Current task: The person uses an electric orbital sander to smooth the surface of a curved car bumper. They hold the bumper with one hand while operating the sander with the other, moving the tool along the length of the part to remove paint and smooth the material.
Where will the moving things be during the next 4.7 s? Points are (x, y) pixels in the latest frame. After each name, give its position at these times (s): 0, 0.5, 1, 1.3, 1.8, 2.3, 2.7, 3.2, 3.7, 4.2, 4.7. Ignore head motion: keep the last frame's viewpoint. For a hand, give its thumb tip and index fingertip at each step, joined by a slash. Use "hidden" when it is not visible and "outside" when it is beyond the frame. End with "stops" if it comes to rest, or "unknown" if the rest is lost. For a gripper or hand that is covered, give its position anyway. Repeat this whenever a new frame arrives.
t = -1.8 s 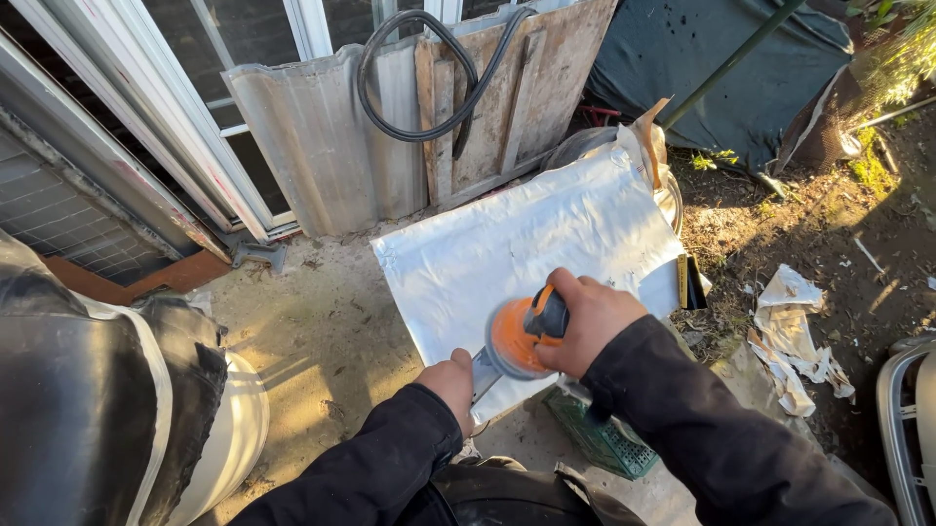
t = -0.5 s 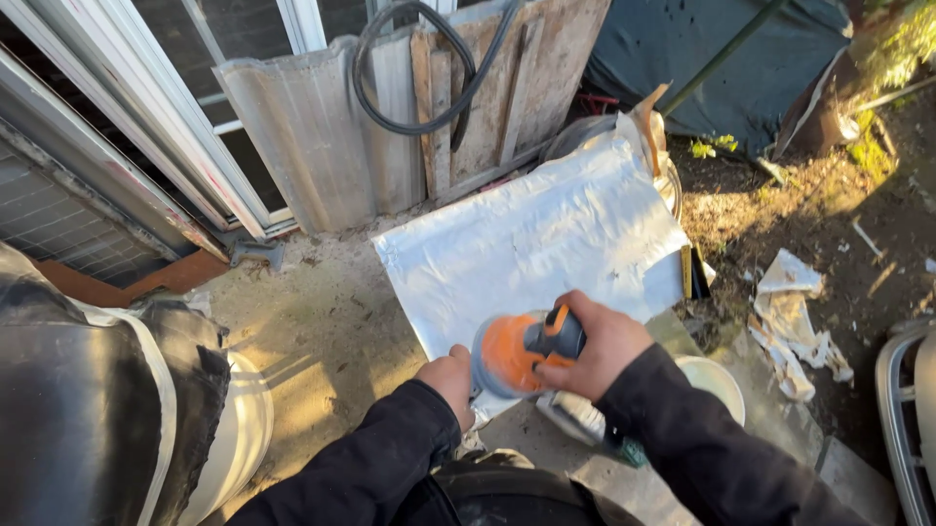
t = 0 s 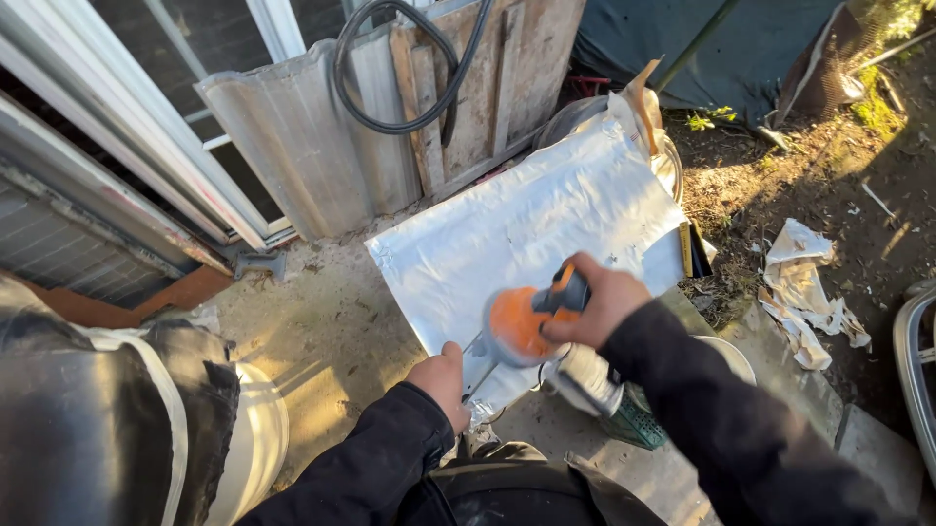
orange and grey orbital sander: (534, 321) (549, 308) (543, 316) (542, 321) (548, 315) (543, 318) (555, 315) (562, 318) (558, 320) (542, 325) (558, 321)
curved grey car bumper piece: (478, 365) (482, 356) (459, 349) (454, 352) (459, 349) (454, 349) (463, 341) (465, 344) (455, 365) (444, 384) (455, 369)
left hand: (459, 407)/(446, 368) (453, 413)/(442, 373) (439, 413)/(417, 376) (440, 412)/(416, 377) (441, 415)/(419, 378) (442, 414)/(419, 380) (441, 414)/(415, 379) (427, 423)/(404, 388) (420, 436)/(404, 391) (417, 448)/(400, 405) (411, 450)/(392, 411)
right hand: (548, 333)/(566, 281) (561, 309)/(578, 264) (557, 325)/(570, 283) (552, 347)/(564, 296) (560, 337)/(570, 294) (557, 343)/(566, 296) (571, 331)/(583, 290) (578, 320)/(588, 291) (573, 333)/(579, 291) (557, 340)/(564, 296) (571, 335)/(581, 297)

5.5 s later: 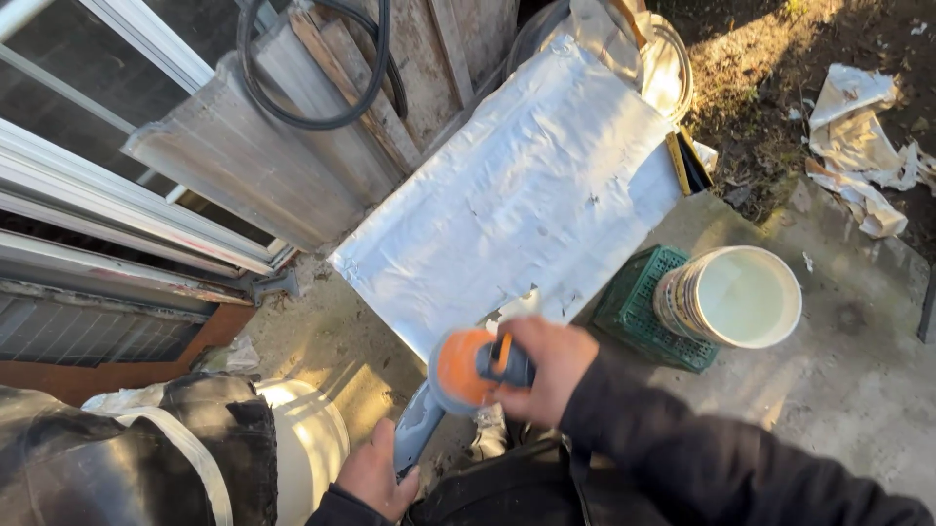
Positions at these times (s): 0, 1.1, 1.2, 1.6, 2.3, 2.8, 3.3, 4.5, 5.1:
orange and grey orbital sander: (480, 365) (523, 330) (513, 328) (517, 337) (522, 331) (518, 344) (528, 328) (522, 315) (534, 312)
curved grey car bumper piece: (423, 413) (438, 381) (437, 384) (446, 388) (448, 381) (445, 384) (446, 378) (454, 378) (461, 388)
left hand: (415, 472)/(392, 429) (409, 468)/(390, 416) (415, 464)/(395, 411) (422, 460)/(408, 411) (420, 459)/(401, 409) (420, 460)/(400, 407) (421, 459)/(401, 407) (426, 464)/(407, 416) (430, 477)/(413, 427)
right hand: (493, 404)/(504, 341) (535, 348)/(543, 291) (525, 349)/(535, 293) (532, 349)/(539, 298) (538, 355)/(546, 301) (539, 362)/(544, 305) (541, 355)/(550, 300) (535, 326)/(543, 281) (546, 323)/(552, 280)

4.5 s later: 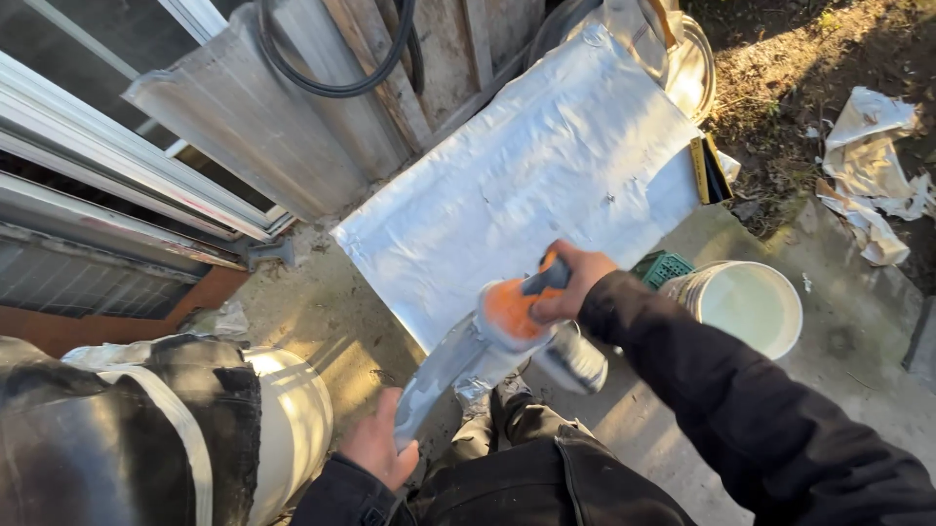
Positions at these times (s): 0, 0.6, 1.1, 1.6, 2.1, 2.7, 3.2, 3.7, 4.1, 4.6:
orange and grey orbital sander: (525, 304) (537, 302) (533, 309) (536, 301) (528, 302) (524, 301) (531, 295) (525, 297) (525, 300) (511, 321)
curved grey car bumper piece: (448, 361) (453, 372) (453, 372) (453, 371) (455, 373) (457, 380) (455, 378) (455, 378) (454, 378) (444, 377)
left hand: (413, 445)/(397, 395) (415, 457)/(402, 407) (413, 456)/(400, 402) (412, 458)/(400, 405) (412, 458)/(402, 402) (419, 468)/(407, 415) (421, 472)/(407, 414) (418, 469)/(406, 418) (417, 468)/(406, 421) (417, 457)/(403, 408)
right hand: (537, 316)/(548, 272) (548, 314)/(558, 271) (548, 316)/(557, 272) (548, 308)/(557, 267) (540, 297)/(547, 254) (535, 290)/(541, 247) (536, 292)/(544, 249) (534, 293)/(543, 251) (537, 302)/(546, 260) (528, 333)/(538, 279)

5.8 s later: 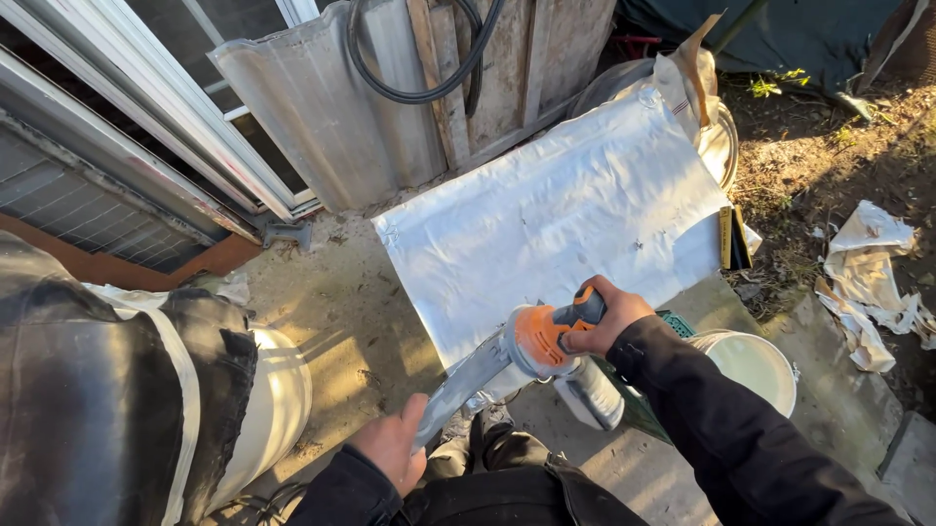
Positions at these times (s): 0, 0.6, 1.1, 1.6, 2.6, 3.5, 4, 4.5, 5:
orange and grey orbital sander: (553, 333) (541, 336) (543, 322) (473, 392) (560, 327) (514, 346) (508, 363) (483, 363) (493, 343)
curved grey car bumper piece: (467, 380) (461, 379) (464, 373) (488, 349) (458, 375) (445, 379) (444, 381) (435, 375) (432, 355)
left hand: (420, 455)/(416, 406) (418, 453)/(415, 401) (422, 451)/(417, 393) (409, 452)/(398, 402) (390, 459)/(372, 409) (414, 455)/(398, 402) (424, 439)/(418, 388) (426, 413)/(425, 364) (426, 411)/(413, 355)
right hand: (565, 347)/(581, 301) (557, 353)/(575, 303) (561, 334)/(578, 292) (491, 431)/(496, 373) (565, 342)/(591, 305) (526, 370)/(548, 321) (521, 385)/(543, 327) (507, 391)/(525, 325) (507, 372)/(528, 317)

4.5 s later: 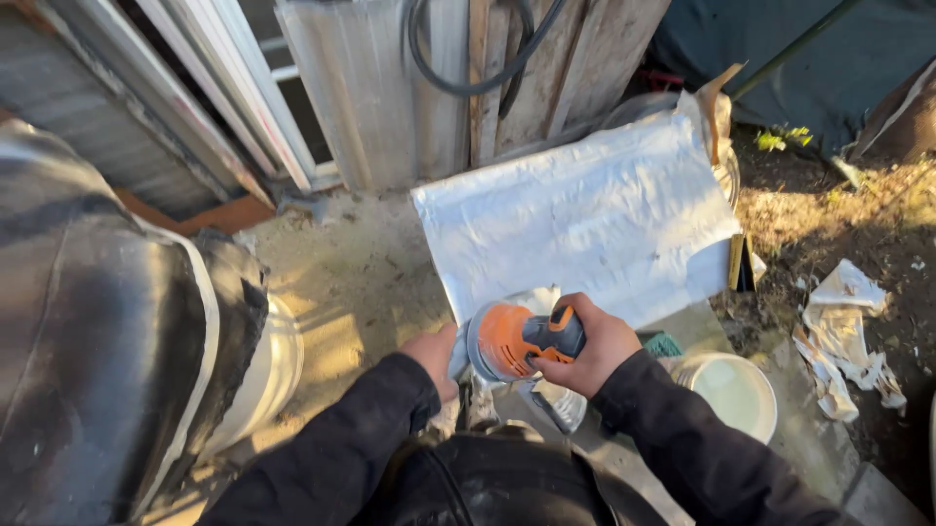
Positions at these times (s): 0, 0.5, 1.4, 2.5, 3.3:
orange and grey orbital sander: (519, 339) (530, 322) (534, 321) (629, 319) (649, 389)
curved grey car bumper piece: (461, 351) (462, 331) (459, 328) (495, 387) (363, 355)
left hand: (449, 386)/(451, 340) (450, 383)/(442, 329) (444, 380)/(435, 329) (452, 418)/(470, 378) (358, 414)/(377, 381)
right hand: (541, 368)/(564, 309) (542, 350)/(566, 303) (551, 340)/(575, 297) (652, 331)/(670, 285) (659, 401)/(679, 359)

